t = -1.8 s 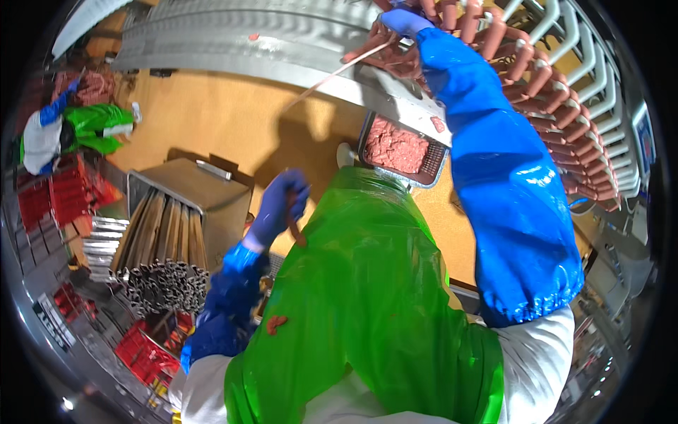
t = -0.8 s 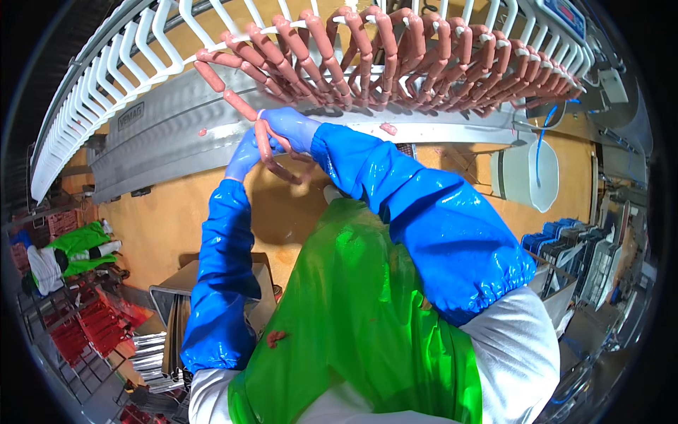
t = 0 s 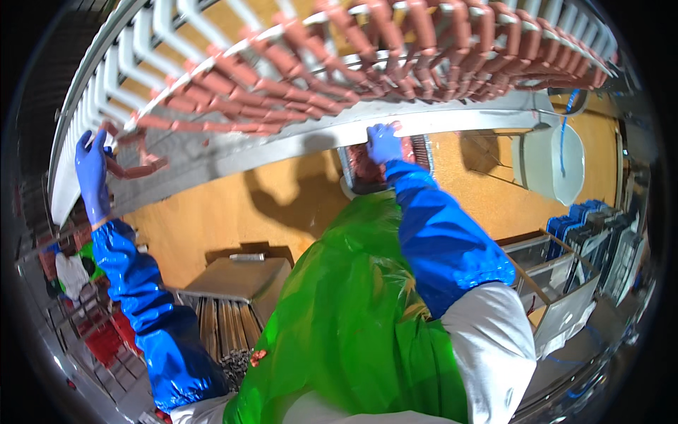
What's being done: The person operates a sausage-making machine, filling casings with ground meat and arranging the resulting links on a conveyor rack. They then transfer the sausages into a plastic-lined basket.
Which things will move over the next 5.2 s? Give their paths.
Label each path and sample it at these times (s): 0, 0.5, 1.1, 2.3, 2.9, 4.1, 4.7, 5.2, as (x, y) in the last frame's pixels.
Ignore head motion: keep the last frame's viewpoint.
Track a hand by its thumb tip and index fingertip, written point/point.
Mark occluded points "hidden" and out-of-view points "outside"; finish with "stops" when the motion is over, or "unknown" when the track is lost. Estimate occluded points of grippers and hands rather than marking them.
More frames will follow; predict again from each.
string of pink sausage links: (132, 148) (339, 64) (339, 64) (488, 113) (461, 93) (554, 40) (580, 93) (580, 57)
left hand: (102, 129)/(93, 132) (239, 169)/(224, 156) (544, 116)/(533, 77) (508, 156)/(498, 149) (475, 140)/(460, 130) (552, 38)/(547, 41) (559, 57)/(559, 61) (556, 25)/(555, 29)
right hand: (370, 142)/(372, 130) (453, 131)/(457, 127) (568, 128)/(561, 120) (603, 55)/(603, 53) (601, 73)/(595, 66) (561, 64)/(557, 47) (607, 118)/(597, 121) (607, 96)/(596, 89)

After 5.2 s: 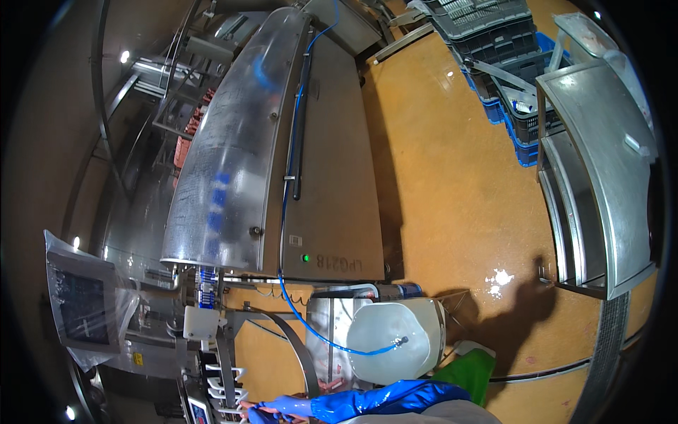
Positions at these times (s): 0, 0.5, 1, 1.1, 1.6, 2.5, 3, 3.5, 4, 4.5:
string of pink sausage links: (252, 408) (280, 405) (288, 416) (292, 421) outside outside outside outside outside outside
left hand: (250, 393)/(256, 387) (263, 399)/(266, 404) (269, 415)/(271, 407) (268, 419)/(270, 414) (260, 417)/(266, 412) outside outside outside outside outside
right hand: (256, 399)/(260, 410) (303, 406)/(295, 396) (309, 416)/(315, 415) (312, 420)/(318, 420) (322, 409)/(313, 408) outside outside outside outside outside

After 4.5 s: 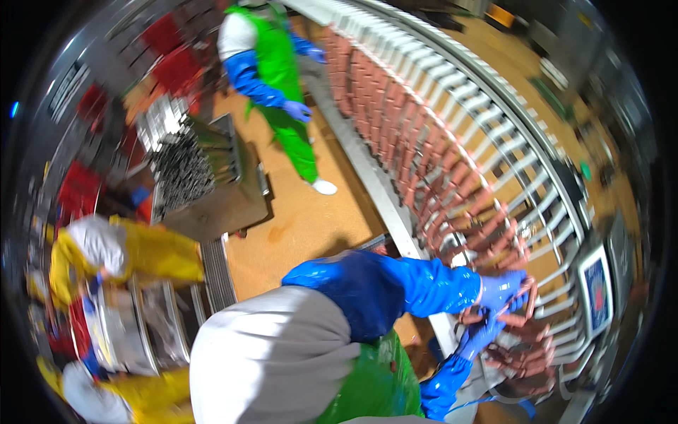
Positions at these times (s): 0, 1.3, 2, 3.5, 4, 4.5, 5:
string of pink sausage links: (517, 302) (481, 260) (492, 255) (454, 176) (485, 218) (487, 239) (492, 224)
left hand: (515, 306)/(518, 300) (419, 270)/(427, 268) (443, 273)/(449, 273) (466, 203)/(464, 217) (477, 215)/(472, 221) (465, 224)/(469, 220) (466, 200)/(467, 204)
right hand: (499, 310)/(499, 303) (464, 302)/(459, 302) (477, 296)/(478, 289) (455, 233)/(446, 228) (460, 250)/(468, 241) (453, 236)/(461, 236) (456, 224)/(464, 225)

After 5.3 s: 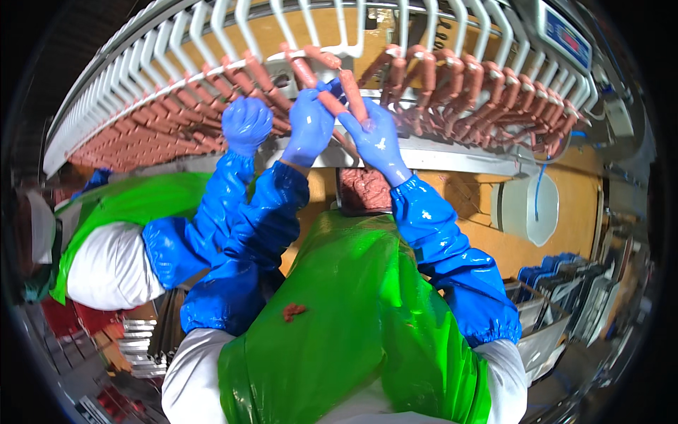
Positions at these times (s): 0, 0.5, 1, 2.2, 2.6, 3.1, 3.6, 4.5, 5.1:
string of pink sausage links: (337, 101) (284, 113) (268, 104) (198, 123) (198, 123) (198, 123) (198, 123) (198, 123) hidden
string of pink sausage links: (477, 95) (477, 95) (409, 74) (425, 130) (404, 133) (406, 126) (408, 105) (384, 146) (385, 166)
left hand: (319, 89)/(324, 91) (301, 89)/(307, 89) (274, 106)/(277, 101) (417, 81)/(419, 90) (387, 82)/(392, 100) (384, 89)/(388, 95) (376, 86)/(374, 77) (382, 153)/(377, 166) (410, 182)/(419, 166)
right hand: (340, 115)/(341, 114) (318, 120)/(322, 120) (360, 81)/(384, 71) (443, 142)/(429, 160) (420, 144)/(422, 158) (427, 148)/(417, 150) (446, 120)/(435, 118) (377, 155)/(365, 131) (371, 181)/(364, 174)

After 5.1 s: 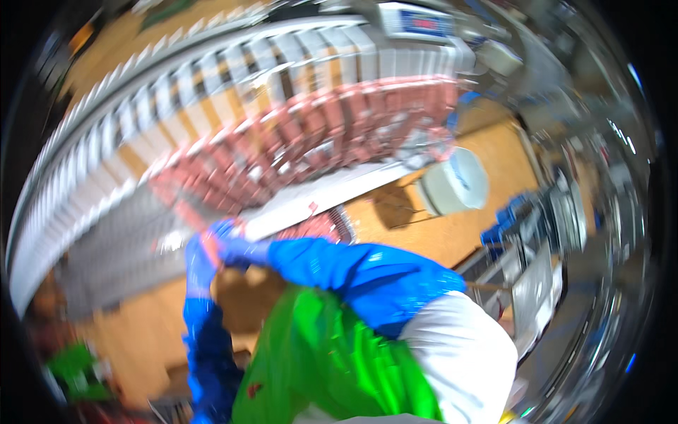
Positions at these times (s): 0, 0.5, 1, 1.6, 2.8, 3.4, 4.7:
string of pink sausage links: (203, 235) (189, 208) (212, 215) (216, 227) (237, 238) (160, 233) (496, 104)
left hand: (230, 240)/(232, 224) (208, 230)/(213, 243) (240, 246)/(258, 240) (215, 215)/(217, 215) (326, 262)/(327, 263) (99, 213)/(106, 211) (510, 141)/(502, 129)
right hand: (214, 249)/(213, 245) (201, 227)/(205, 227) (212, 227)/(220, 233) (218, 205)/(218, 223) (221, 207)/(220, 222) (293, 227)/(290, 229) (493, 108)/(492, 108)

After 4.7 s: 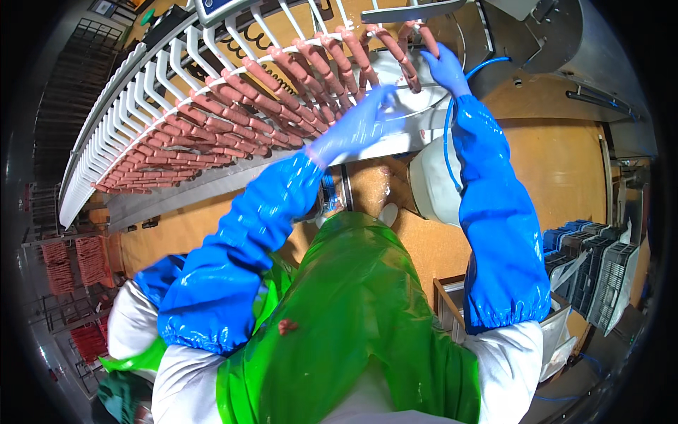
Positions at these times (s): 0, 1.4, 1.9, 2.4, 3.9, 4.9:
string of pink sausage links: (426, 45) (393, 44) (371, 59) (380, 68) (287, 133) (287, 133)
left hand: (399, 119)/(395, 93) (391, 47)/(390, 41) (385, 84)/(390, 88) (340, 111)/(336, 101) (392, 117)/(383, 117) (263, 246)/(263, 245)
right hand: (422, 54)/(430, 53) (387, 44)/(381, 51) (379, 74)/(384, 80) (397, 69)/(391, 70) (443, 112)/(440, 106) (321, 218)/(318, 223)

